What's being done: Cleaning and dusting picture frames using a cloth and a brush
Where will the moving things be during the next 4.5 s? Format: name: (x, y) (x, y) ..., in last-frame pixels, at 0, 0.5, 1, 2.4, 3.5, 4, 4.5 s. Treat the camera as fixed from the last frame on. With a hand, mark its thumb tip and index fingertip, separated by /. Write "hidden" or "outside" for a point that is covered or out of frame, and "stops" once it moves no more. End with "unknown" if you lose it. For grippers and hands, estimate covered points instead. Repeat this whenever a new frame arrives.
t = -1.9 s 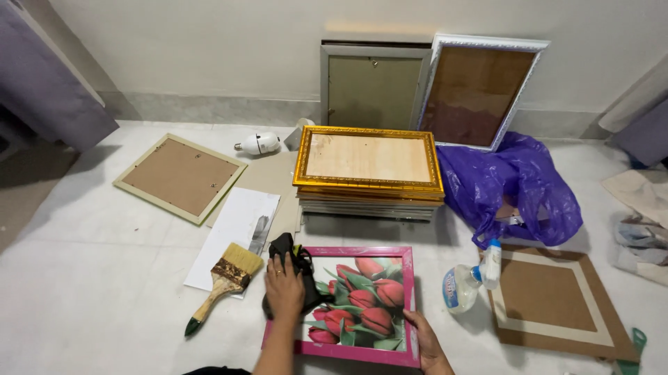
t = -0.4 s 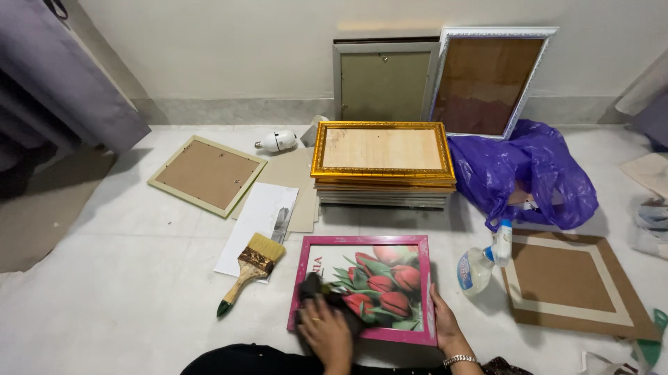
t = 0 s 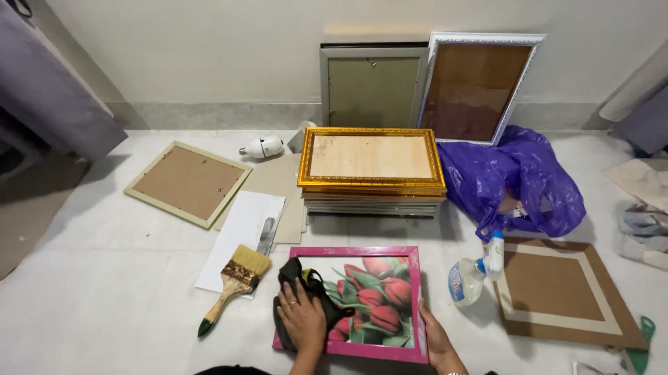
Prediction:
dark gray and yellow cleaning cloth: (306, 301) (302, 268) (301, 318) (330, 276) (398, 284) (398, 324) (290, 332)
left hand: (315, 300)/(296, 280) (313, 264)/(297, 242) (310, 315)/(289, 294) (339, 271)/(327, 253) (412, 278)/(406, 253) (415, 337)/(414, 306) (297, 329)/(277, 311)
right hand: (420, 300)/(393, 296) (419, 300)/(399, 299) (417, 302)/(391, 297) (415, 302)/(401, 298) (437, 302)/(397, 294) (440, 300)/(405, 296) (413, 306)/(396, 300)

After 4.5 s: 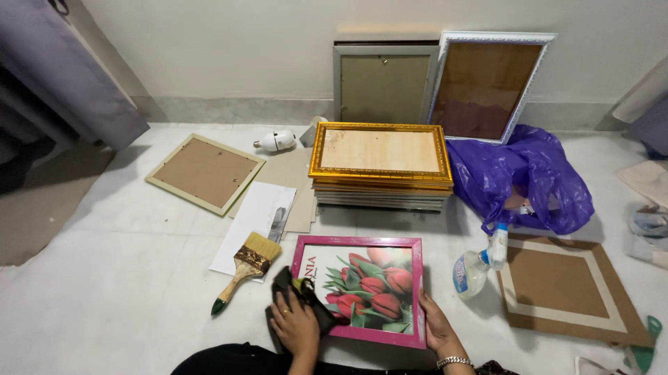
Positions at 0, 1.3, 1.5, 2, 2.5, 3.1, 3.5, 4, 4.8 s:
dark gray and yellow cleaning cloth: (300, 308) (333, 266) (389, 278) (315, 290) (393, 301) (320, 293) (348, 274) (398, 300) (377, 320)
left hand: (307, 307)/(288, 289) (342, 265)/(330, 241) (398, 278)/(394, 250) (325, 294)/(311, 268) (402, 316)/(408, 289) (335, 290)/(315, 270) (360, 267)/(342, 250) (407, 309)/(412, 285) (402, 334)/(391, 312)
right hand: (419, 289)/(403, 283) (426, 287)/(415, 278) (425, 288)/(419, 279) (427, 282)/(417, 275) (426, 288)/(414, 281) (424, 282)/(408, 276) (424, 282)/(414, 280) (433, 293)/(421, 285) (431, 284)/(410, 285)

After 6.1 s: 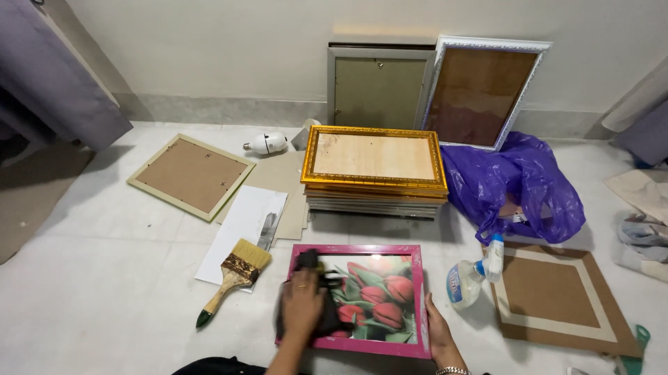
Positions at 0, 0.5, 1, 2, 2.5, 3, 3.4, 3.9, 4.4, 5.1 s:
dark gray and yellow cleaning cloth: (312, 297) (394, 315) (305, 303) (253, 326) (226, 325) (222, 334) stops
left hand: (323, 291)/(311, 271) (426, 320)/(418, 292) (324, 299)/(310, 279) (254, 317)/(253, 299) (260, 319)/(256, 307) (295, 323)/(280, 318) (287, 315)/(289, 311) (275, 332)/(268, 301) (281, 329)/(281, 306) (271, 324)/(277, 298)
right hand: (430, 294)/(408, 294) (428, 306)/(413, 301) (430, 304)/(407, 303) (416, 331)/(411, 316) (416, 329)/(415, 313) (423, 325)/(419, 319) (433, 324)/(418, 319) (438, 330)/(440, 306) (421, 330)/(432, 308) outside

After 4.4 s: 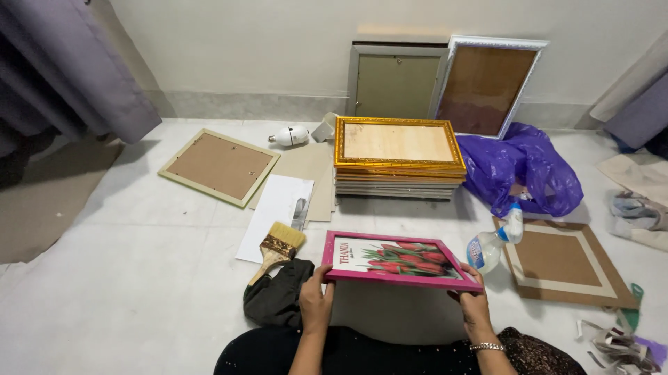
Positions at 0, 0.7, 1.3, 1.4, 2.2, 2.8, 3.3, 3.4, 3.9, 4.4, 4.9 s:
pink picture frame with tulip print: (395, 259) (391, 259) (391, 258) (393, 258) (395, 259) (392, 257) (392, 259) (393, 258) (394, 259) (390, 256) (377, 263)
dark gray and yellow cleaning cloth: (277, 296) (276, 291) (389, 309) (419, 312) (393, 269) (401, 266) (478, 269) (476, 271) (411, 270) (469, 298) (478, 320)
left hand: (329, 287)/(329, 266) (320, 283)/(326, 260) (329, 280)/(329, 262) (330, 280)/(329, 262) (334, 274)/(328, 265) (335, 276)/(329, 264) (335, 276)/(331, 266) (336, 276)/(329, 265) (334, 275)/(329, 261) (335, 283)/(314, 270) (395, 288)/(387, 286)
right hand: (452, 283)/(460, 265) (304, 339)/(308, 342) (437, 308)/(429, 303) (463, 303)/(455, 297) (341, 281)/(330, 271) (351, 289)/(344, 269) (428, 292)/(426, 267) (437, 289)/(432, 266) (359, 292)/(355, 269) (459, 299)/(450, 275) (470, 314)/(465, 290)

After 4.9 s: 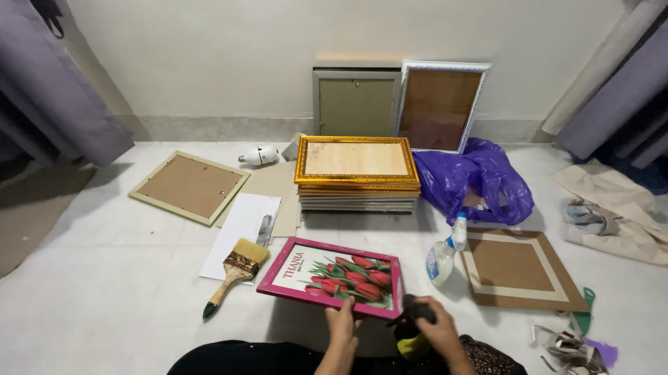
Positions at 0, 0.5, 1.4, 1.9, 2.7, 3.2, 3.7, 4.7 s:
pink picture frame with tulip print: (334, 275) (372, 279) (348, 261) (338, 266) (344, 268) (334, 265) (302, 262) (352, 264)
dark gray and yellow cleaning cloth: (413, 326) (415, 344) (397, 319) (382, 303) (332, 311) (383, 306) (323, 336) (377, 322)
left hand: (350, 299)/(344, 298) (356, 295)/(356, 285) (307, 290)/(321, 287) (300, 294)/(314, 289) (300, 298)/(310, 298) (285, 291)/(302, 286) (298, 300)/(298, 292) (289, 286)/(308, 282)
right hand: (420, 323)/(416, 300) (449, 292)/(432, 285) (388, 286)/(394, 312) (340, 309)/(346, 299) (294, 327)/(292, 302) (384, 309)/(367, 291) (344, 339)/(322, 318) (394, 282)/(392, 285)

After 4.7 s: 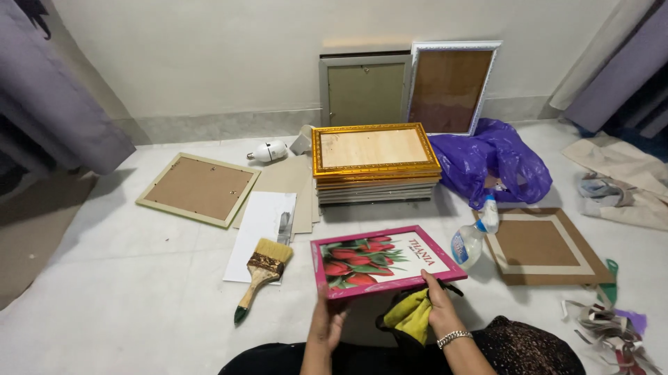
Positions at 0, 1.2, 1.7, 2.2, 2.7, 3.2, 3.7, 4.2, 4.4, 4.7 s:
pink picture frame with tulip print: (380, 259) (374, 264) (375, 265) (369, 267) (343, 272) (351, 275) (385, 262) (382, 254) stops
dark gray and yellow cleaning cloth: (410, 315) (414, 286) (360, 296) (443, 292) (394, 315) (426, 322) (398, 329) (440, 335) (446, 288) (392, 291)
left hand: (321, 288)/(337, 282) (314, 296)/(328, 289) (312, 296)/(324, 289) (307, 295)/(324, 287) (366, 302)/(370, 321) (358, 310)/(363, 303) (351, 295)/(364, 298) (339, 288)/(354, 287) (339, 289)/(352, 287) (338, 291)/(349, 292)
right hand: (424, 274)/(420, 276) (389, 304)/(386, 287) (326, 312)/(323, 289) (439, 304)/(423, 275) (408, 333)/(388, 303) (448, 279)/(439, 294) (416, 293)/(413, 285) (419, 302)/(427, 315) (433, 275)/(435, 281) (359, 301)/(369, 281)

